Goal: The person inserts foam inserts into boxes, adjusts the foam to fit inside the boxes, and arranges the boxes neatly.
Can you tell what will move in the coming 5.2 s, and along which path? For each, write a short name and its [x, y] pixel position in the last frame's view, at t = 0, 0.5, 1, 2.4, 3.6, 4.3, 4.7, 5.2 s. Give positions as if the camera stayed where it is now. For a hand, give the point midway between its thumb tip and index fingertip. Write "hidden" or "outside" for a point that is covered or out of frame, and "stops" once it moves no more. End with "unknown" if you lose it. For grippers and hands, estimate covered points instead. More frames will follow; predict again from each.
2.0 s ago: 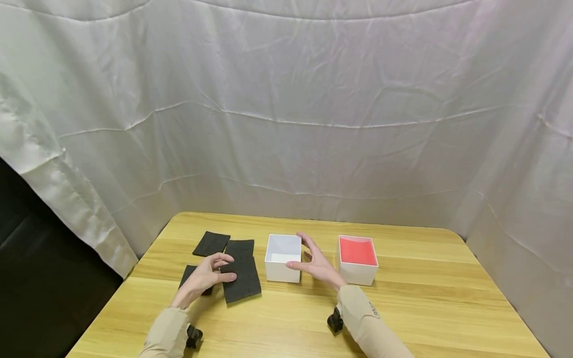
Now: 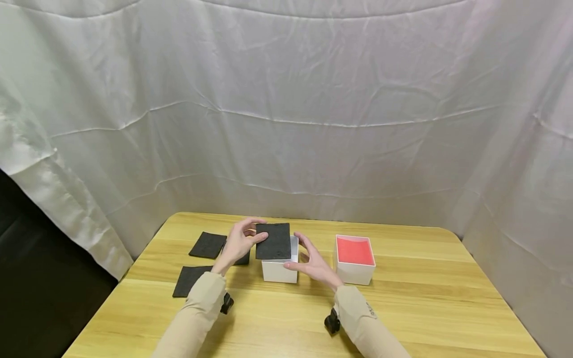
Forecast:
black square foam pad: [273, 242] [278, 244] [281, 246] [281, 249] stops
left hand: [268, 229] [274, 231] [277, 232] [278, 241] [273, 243] [274, 241] [272, 239] [264, 237]

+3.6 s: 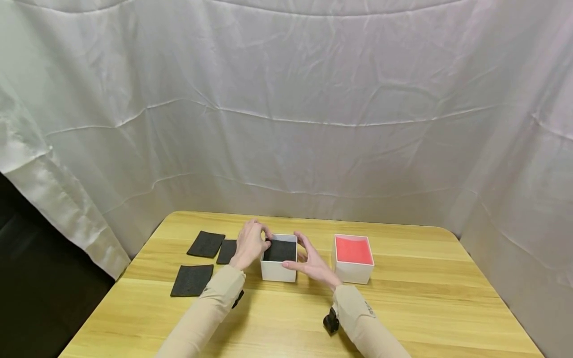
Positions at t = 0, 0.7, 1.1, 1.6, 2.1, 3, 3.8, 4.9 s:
left hand: [271, 242] [272, 240] [271, 238] [262, 236] [250, 243] [243, 250] [241, 252] [235, 240]

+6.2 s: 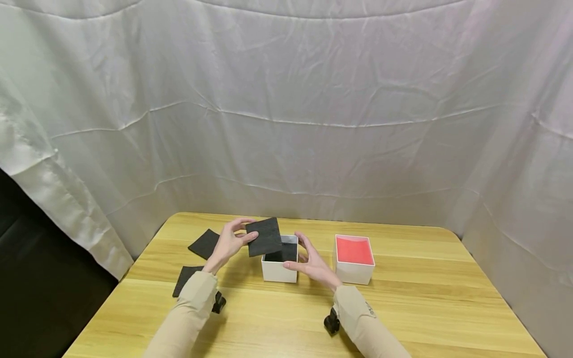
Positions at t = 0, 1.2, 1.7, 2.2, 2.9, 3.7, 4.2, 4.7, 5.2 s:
black square foam pad: [264, 237] [280, 244] [280, 246] stops
left hand: [258, 228] [275, 232] [275, 233] [275, 236] [277, 243] [288, 246] [291, 249] stops

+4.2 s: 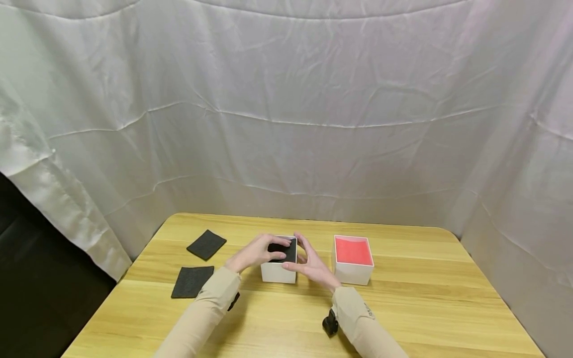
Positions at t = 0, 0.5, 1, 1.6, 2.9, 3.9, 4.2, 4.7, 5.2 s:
black square foam pad: [207, 245] [207, 245] [207, 245] [207, 245] [207, 245] [207, 244] [208, 245] [222, 248] [236, 257]
left hand: [290, 250] [292, 251] [287, 253] [280, 250] [261, 234] [225, 247] [225, 248] [229, 250] [237, 256]

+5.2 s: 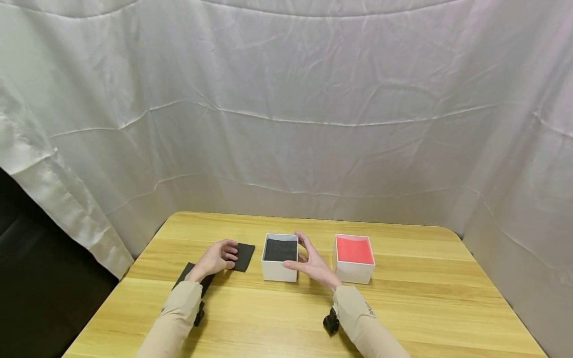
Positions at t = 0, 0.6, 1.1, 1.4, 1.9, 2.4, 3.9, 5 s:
black square foam pad: [237, 256] [238, 257] [241, 257] [243, 257] [245, 255] [243, 245] [266, 228] [280, 243]
left hand: [238, 255] [236, 259] [238, 258] [242, 259] [242, 254] [235, 240] [254, 224] [271, 232]

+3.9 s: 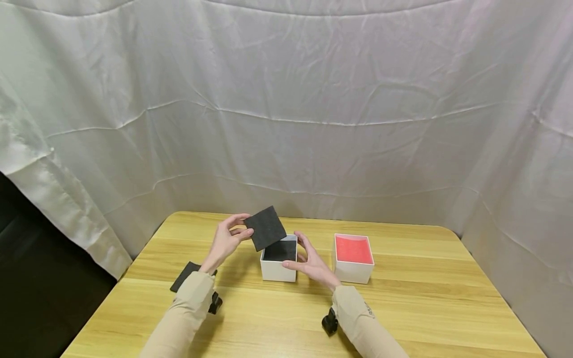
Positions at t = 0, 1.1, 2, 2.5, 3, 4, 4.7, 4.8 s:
black square foam pad: [265, 228] [279, 243] [279, 246] stops
left hand: [253, 224] [270, 232] [271, 236] [273, 238] [284, 242] [290, 249] stops

